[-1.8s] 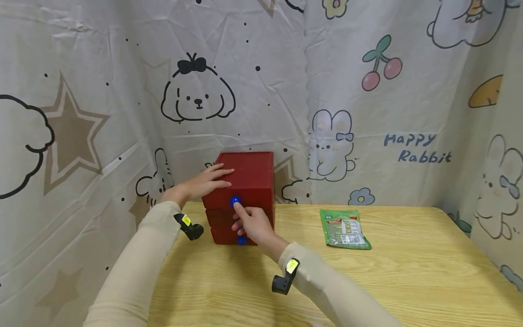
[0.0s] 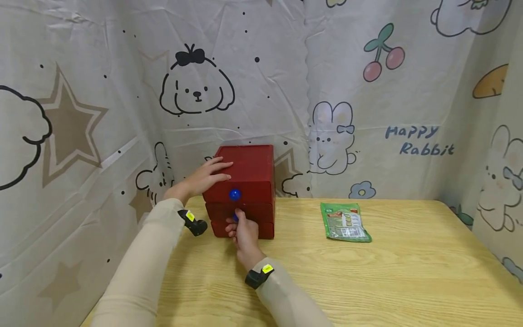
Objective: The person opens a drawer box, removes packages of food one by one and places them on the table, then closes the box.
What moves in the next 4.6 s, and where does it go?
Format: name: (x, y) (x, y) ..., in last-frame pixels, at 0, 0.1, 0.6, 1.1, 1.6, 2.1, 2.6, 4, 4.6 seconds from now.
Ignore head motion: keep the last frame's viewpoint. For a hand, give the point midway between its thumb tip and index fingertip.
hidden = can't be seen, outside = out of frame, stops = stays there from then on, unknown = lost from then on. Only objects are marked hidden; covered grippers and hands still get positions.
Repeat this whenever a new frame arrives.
red lower drawer with blue knob: (232, 216) (232, 216) (231, 218) (231, 218) (231, 219) (230, 220) (230, 221) (238, 224) (239, 227)
right hand: (232, 213) (232, 213) (232, 214) (232, 216) (232, 218) (231, 221) (231, 224) (229, 230) (229, 234)

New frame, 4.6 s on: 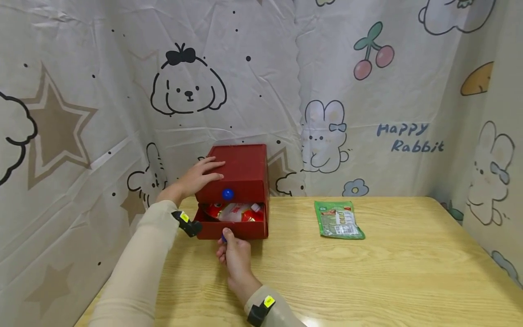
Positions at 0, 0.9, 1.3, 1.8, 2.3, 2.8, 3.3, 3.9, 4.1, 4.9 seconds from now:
red lower drawer with blue knob: (232, 227) (231, 231) (230, 232) (228, 236) (229, 238) (226, 242) (225, 246) (224, 251) (224, 251) (222, 256)
right hand: (223, 234) (221, 238) (221, 241) (220, 244) (220, 247) (219, 250) (219, 254) (218, 258) (218, 259) (215, 265)

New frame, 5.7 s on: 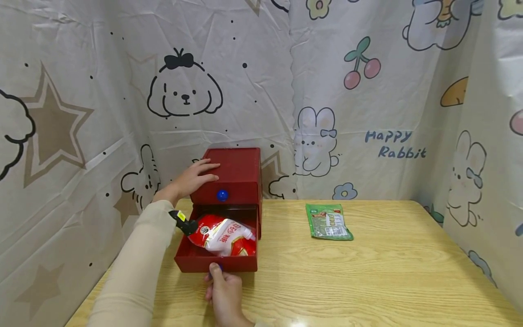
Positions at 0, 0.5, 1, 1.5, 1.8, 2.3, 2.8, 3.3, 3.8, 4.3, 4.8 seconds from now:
red lower drawer with blue knob: (218, 257) (217, 258) (210, 249) stops
red and white sugar bag: (223, 236) (223, 236) (223, 236) (223, 236) (223, 236) (223, 236) (223, 236) (214, 229) stops
right hand: (209, 269) (209, 269) (203, 303) (203, 290) (202, 266) (209, 232) (206, 224) (210, 231) (212, 229) stops

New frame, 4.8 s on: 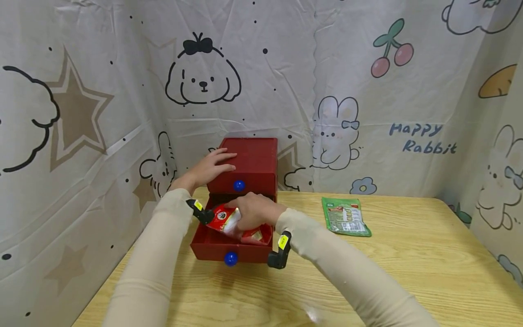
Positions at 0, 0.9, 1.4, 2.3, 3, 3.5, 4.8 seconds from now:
red and white sugar bag: (237, 224) (241, 218) (247, 217) (267, 210) (292, 210) (317, 205) (370, 182)
right hand: (229, 217) (229, 212) (237, 211) (254, 203) (278, 202) (300, 197) (358, 174)

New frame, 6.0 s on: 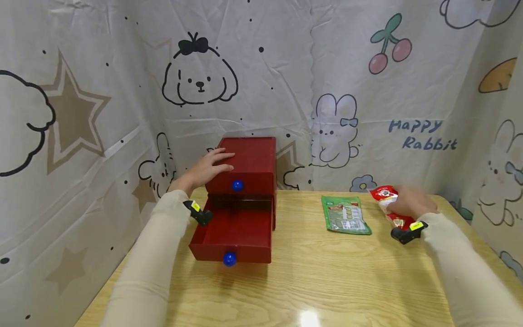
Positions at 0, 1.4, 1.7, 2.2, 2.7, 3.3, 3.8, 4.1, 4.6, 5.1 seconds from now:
red and white sugar bag: (393, 206) (386, 213) (388, 214) (396, 223) stops
right hand: (386, 200) (376, 204) (379, 199) (381, 194) (368, 188) (348, 179) (318, 181) (303, 183) (284, 191) (268, 207)

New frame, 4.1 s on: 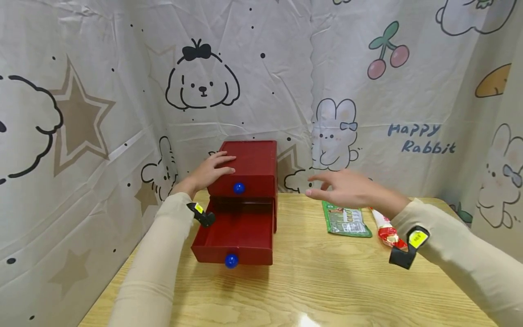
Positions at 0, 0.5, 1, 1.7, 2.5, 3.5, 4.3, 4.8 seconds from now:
right hand: (304, 185) (285, 193) (270, 209) (245, 233) (222, 262) (230, 259) (226, 257) (227, 251)

